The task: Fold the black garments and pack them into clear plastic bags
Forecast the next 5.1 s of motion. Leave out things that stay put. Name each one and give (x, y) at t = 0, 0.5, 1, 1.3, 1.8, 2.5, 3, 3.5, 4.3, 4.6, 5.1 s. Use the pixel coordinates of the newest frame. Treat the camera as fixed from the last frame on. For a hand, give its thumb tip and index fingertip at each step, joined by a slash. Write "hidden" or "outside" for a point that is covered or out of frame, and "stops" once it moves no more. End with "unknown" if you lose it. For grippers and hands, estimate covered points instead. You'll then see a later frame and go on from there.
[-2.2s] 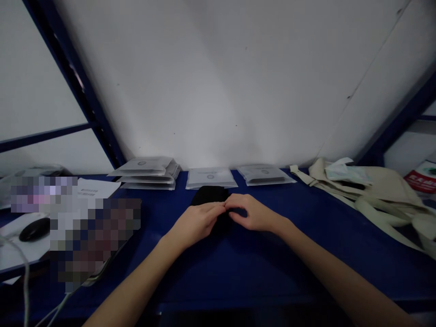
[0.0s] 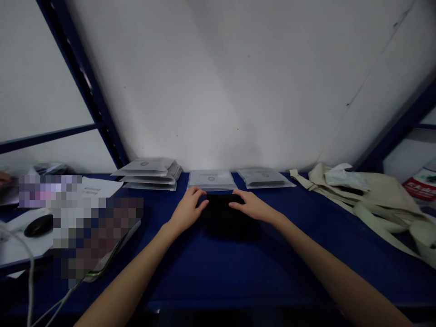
black garment: (226, 215) (226, 203) (222, 206) (223, 205) (224, 204) (227, 205) (232, 205) (230, 205) (218, 201) (216, 199) (213, 195)
frosted plastic bag with logo: (212, 180) (211, 178) (220, 176) (220, 178) (220, 178) (217, 180) (222, 181) (220, 182) (219, 181) (216, 180) (215, 178)
left hand: (206, 200)/(208, 195) (204, 196)/(209, 191) (207, 206)/(217, 190) (209, 198)/(220, 186) (215, 200)/(216, 185) (213, 198)/(214, 191) (215, 200)/(220, 194) (215, 200)/(219, 198) (211, 194)/(217, 189) (206, 194)/(209, 192) (207, 192)/(210, 189)
right hand: (230, 202)/(230, 201) (233, 194)/(233, 191) (229, 196)/(224, 191) (230, 197)/(228, 193) (228, 197)/(225, 183) (240, 194)/(243, 202) (239, 193)/(233, 191) (241, 188)/(240, 187) (226, 208)/(214, 199) (228, 204)/(215, 200) (226, 198)/(212, 193)

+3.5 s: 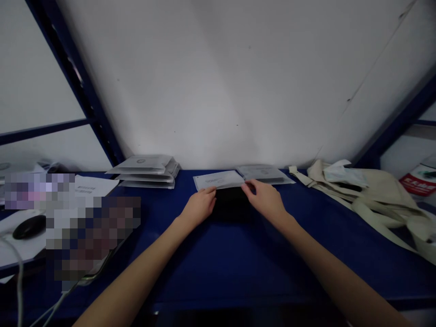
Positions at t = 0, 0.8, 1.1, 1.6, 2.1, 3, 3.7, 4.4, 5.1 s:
black garment: (230, 203) (218, 199) (215, 197) (213, 193) (212, 188) hidden hidden hidden (211, 181)
frosted plastic bag with logo: (219, 180) (218, 179) (215, 178) (214, 175) (213, 176) (216, 179) (213, 177) stops
left hand: (214, 198)/(218, 196) (210, 192)/(216, 187) (205, 192)/(208, 190) (206, 190)/(209, 187) (208, 190)/(212, 187) (201, 193)/(204, 190) (198, 192)/(201, 189) (199, 191)/(202, 189) (192, 184)/(193, 183)
right hand: (242, 185)/(240, 185) (226, 206)/(213, 197) (227, 202)/(214, 198) (225, 197)/(211, 191) (216, 187)/(208, 178) (215, 202)/(223, 190) (218, 199)/(229, 187) (220, 189)/(223, 181) (225, 188)/(221, 179)

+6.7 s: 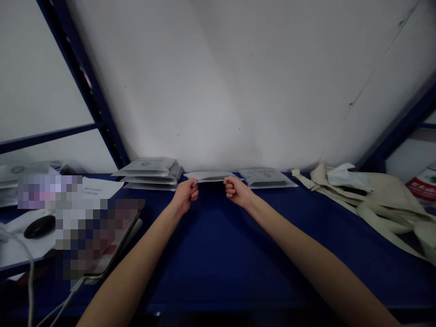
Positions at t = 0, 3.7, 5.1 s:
frosted plastic bag with logo: (211, 176) (149, 159) (149, 159)
frosted plastic bag with logo: (267, 177) (244, 177) (224, 178)
left hand: (197, 180)/(190, 186) (209, 198)/(209, 201) (246, 186)/(251, 188)
right hand: (225, 179)/(227, 181) (263, 181)/(264, 185) (245, 185)/(250, 190)

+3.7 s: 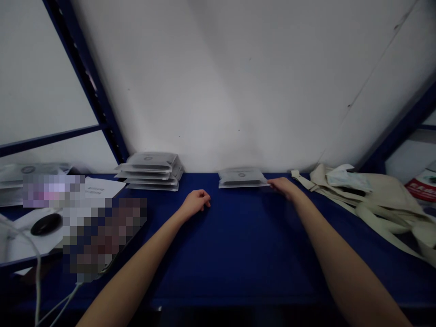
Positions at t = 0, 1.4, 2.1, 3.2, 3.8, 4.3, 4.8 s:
frosted plastic bag with logo: (243, 177) (225, 178) (222, 177) (214, 176) (216, 177) (198, 178) (217, 179)
black garment: hidden hidden hidden (213, 186) (209, 184) (220, 178) (229, 206)
left hand: (209, 198)/(209, 200) (246, 186)/(251, 188) (200, 185)/(197, 189) (206, 189)/(211, 181) (195, 187)/(199, 180) (193, 189)/(197, 188) unknown
right hand: (262, 181)/(263, 185) (244, 186)/(249, 190) (244, 181)/(245, 189) (214, 196)/(213, 193) (219, 188)/(213, 186) (242, 175)/(232, 171) (230, 190)/(223, 184)

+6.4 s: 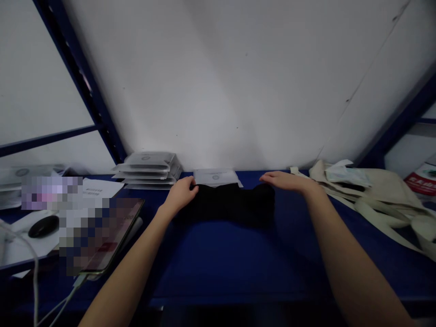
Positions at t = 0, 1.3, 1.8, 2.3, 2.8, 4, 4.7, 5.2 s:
black garment: (225, 205) (225, 243) (217, 237) (224, 236) (227, 239) (228, 247) (229, 244) (224, 236)
left hand: (197, 186)/(196, 188) (201, 206)/(202, 195) (194, 200)/(190, 195) (199, 210)/(191, 195) (189, 269)/(189, 235) unknown
right hand: (262, 181)/(258, 184) (254, 217)/(267, 216) (257, 218)/(256, 213) (278, 262)/(270, 249) (291, 268)/(278, 243) (287, 301)/(270, 290) (288, 282)/(278, 270) (278, 241)/(274, 238)

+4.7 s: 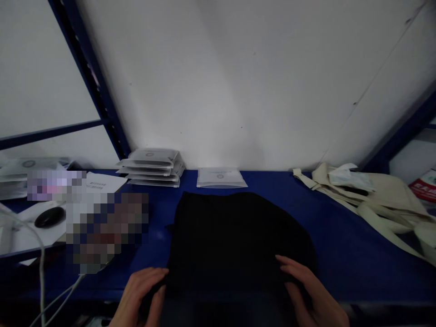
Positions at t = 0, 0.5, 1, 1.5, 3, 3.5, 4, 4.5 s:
black garment: (232, 242) (227, 233) (226, 214) (231, 213) (231, 210) (203, 206) (204, 205) (205, 199)
left hand: (157, 286)/(165, 277) (162, 237)/(163, 230) (184, 193)/(184, 197) (184, 193)/(183, 195) (183, 192)/(180, 193) (184, 191)/(180, 195) (184, 206)/(178, 205) (194, 187)/(191, 191)
right hand: (288, 280)/(279, 268) (281, 240)/(276, 237) (246, 192)/(249, 199) (281, 212)/(275, 214) unknown

